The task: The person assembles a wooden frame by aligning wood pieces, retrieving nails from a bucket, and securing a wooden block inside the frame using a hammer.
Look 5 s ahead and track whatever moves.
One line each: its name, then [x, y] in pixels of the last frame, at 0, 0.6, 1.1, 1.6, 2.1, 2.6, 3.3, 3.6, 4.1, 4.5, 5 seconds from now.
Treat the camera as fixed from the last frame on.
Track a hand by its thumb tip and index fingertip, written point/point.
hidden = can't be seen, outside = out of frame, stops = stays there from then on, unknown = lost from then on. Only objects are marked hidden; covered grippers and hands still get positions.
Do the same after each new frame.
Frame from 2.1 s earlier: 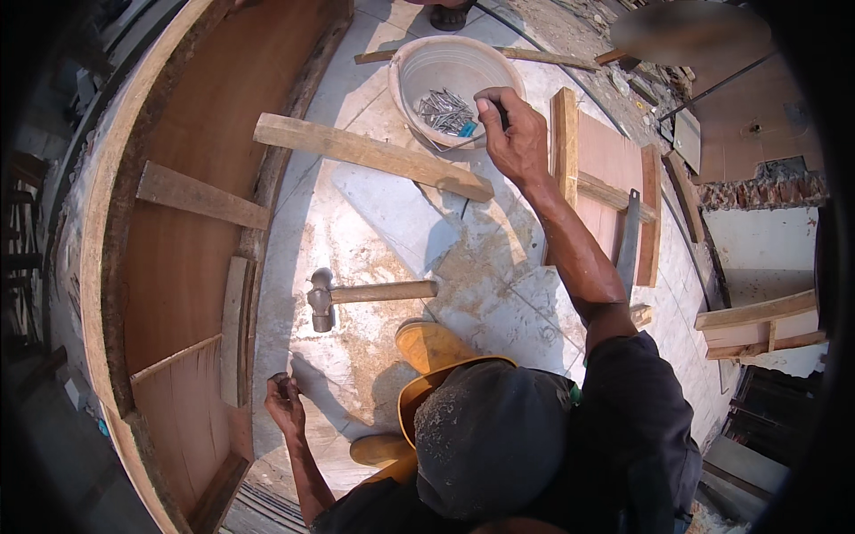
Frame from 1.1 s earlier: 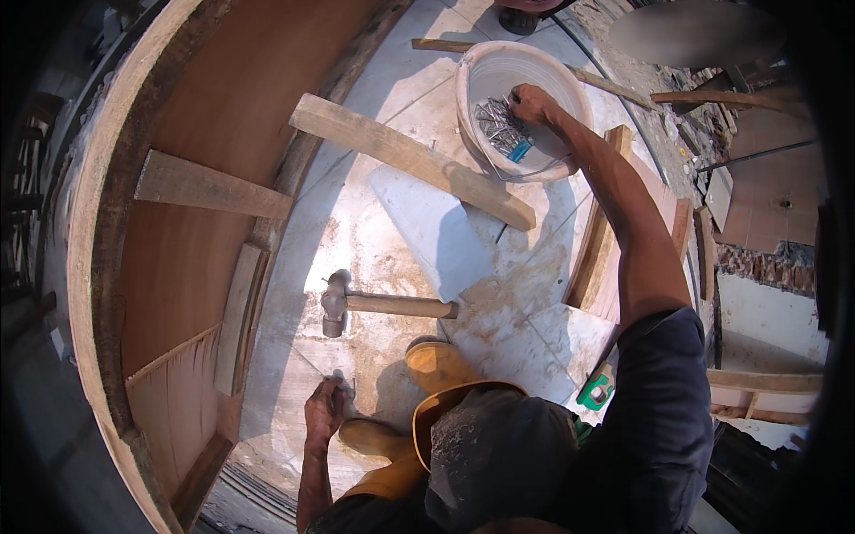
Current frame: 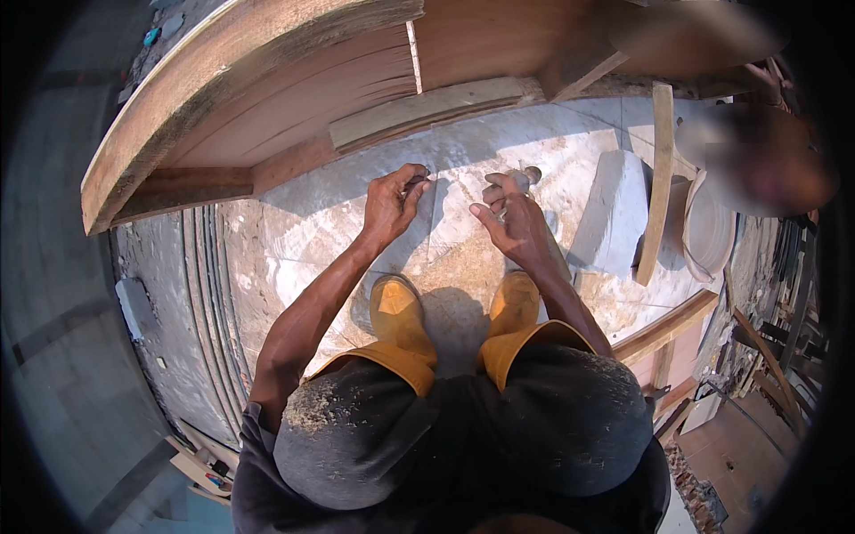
ball-peen hammer with wooden handle: [524, 194] [529, 214] [435, 145] [415, 123] [428, 117] [532, 137] [475, 170] [481, 173] [461, 178] [462, 170] [461, 165]
left hand: [427, 186]/[424, 174] [376, 116]/[372, 114] [381, 120]/[377, 113] [383, 122]/[381, 113] [385, 121]/[384, 112] [385, 141]/[370, 117] [393, 147]/[373, 116] [386, 140]/[367, 111] [365, 146]/[353, 120] [362, 144]/[352, 120] [356, 145]/[350, 121]
right hand: [477, 211]/[490, 184] [527, 242]/[526, 233] [455, 202]/[461, 166] [429, 180]/[437, 136] [435, 176]/[442, 135] [545, 206]/[557, 179] [471, 218]/[484, 205] [475, 219]/[487, 209] [448, 214]/[461, 208] [443, 194]/[449, 201] [442, 189]/[449, 195]

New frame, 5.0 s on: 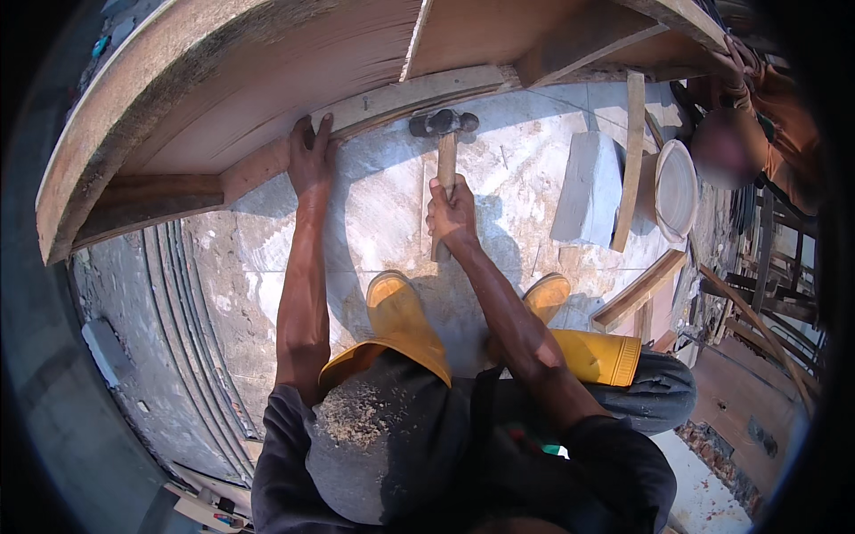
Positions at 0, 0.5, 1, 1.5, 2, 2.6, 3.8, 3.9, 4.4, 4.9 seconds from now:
ball-peen hammer with wooden handle: [446, 155] [441, 124] [409, 104] [411, 109] [414, 120] [403, 120] [496, 124] [559, 186] [533, 145] [426, 123]
left hand: [337, 140]/[333, 115] [338, 140]/[338, 116] [343, 143]/[346, 119] [335, 138]/[335, 121] [340, 136]/[337, 114] [342, 138]/[342, 115] [344, 141]/[342, 117] [345, 141]/[344, 116] stops
right hand: [431, 179]/[437, 185] [445, 180]/[456, 164] [422, 164]/[437, 146] [421, 161]/[438, 149] [418, 171]/[432, 162] [411, 168]/[426, 160] [438, 189]/[450, 190] [441, 194]/[451, 191] [427, 163]/[441, 164] [412, 163]/[427, 174]

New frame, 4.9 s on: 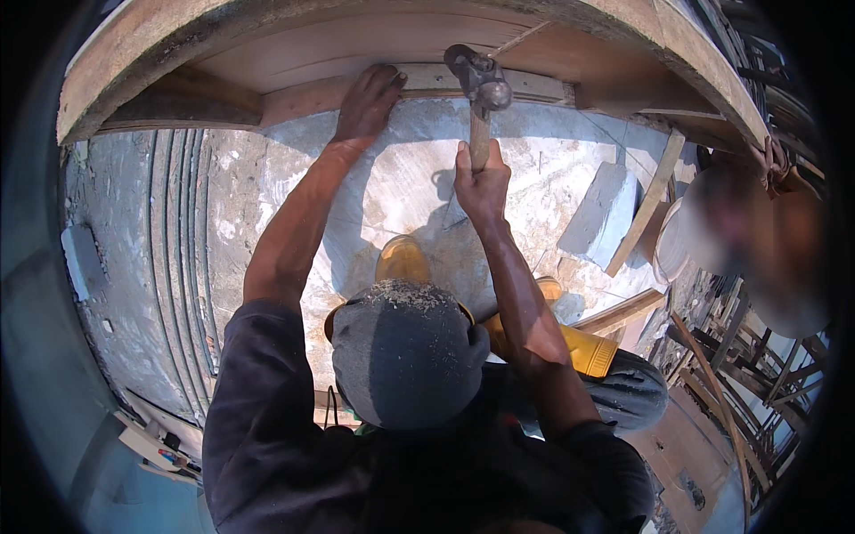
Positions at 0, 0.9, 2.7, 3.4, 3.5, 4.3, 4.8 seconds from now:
ball-peen hammer with wooden handle: [480, 109] [457, 112] [542, 194] stops
large wooden frame with plywood panel: [448, 33] [448, 33] [496, 8] [528, 10] [532, 10] [460, 0] [494, 25]
short wooden block: [465, 80] [488, 82] [457, 64] stops
left hand: [398, 101]/[406, 81] [399, 104]/[411, 85] [587, 4]/outside outside outside outside [471, 100]/[486, 44]
right hand: [461, 142]/[469, 156] [463, 153]/[475, 162] [587, 90]/[623, 93] [588, 88]/[610, 92] [591, 97]/[612, 104] [537, 79]/[540, 88] [541, 84]/[547, 108]

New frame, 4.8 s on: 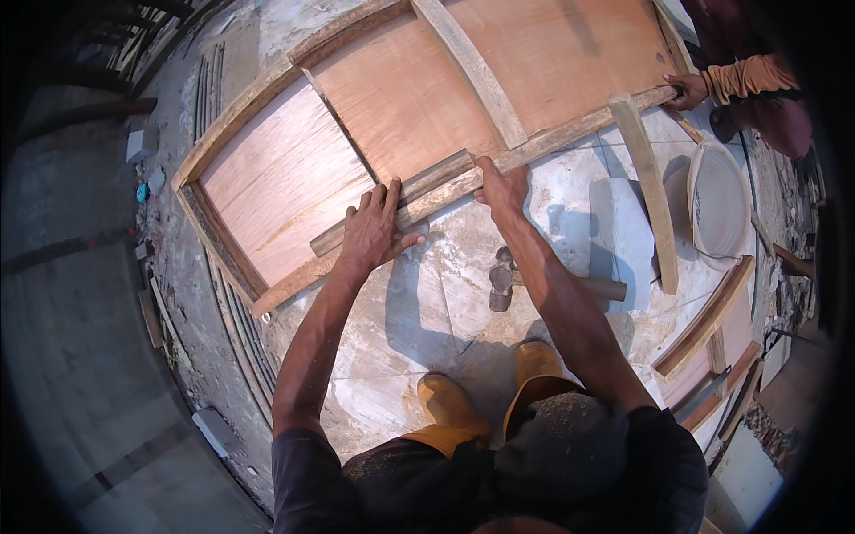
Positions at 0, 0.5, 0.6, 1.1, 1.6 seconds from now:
large wooden frame with plywood panel: [421, 113] [451, 91] [462, 84] [478, 13] [372, 74]
left hand: [416, 234]/[390, 175] [406, 228]/[385, 183] [402, 232]/[380, 182] [284, 180]/[280, 121] [207, 88]/[220, 104]
right hand: [475, 158]/[508, 167] [488, 167]/[510, 169] [490, 166]/[513, 168] [454, 76]/[495, 59] outside

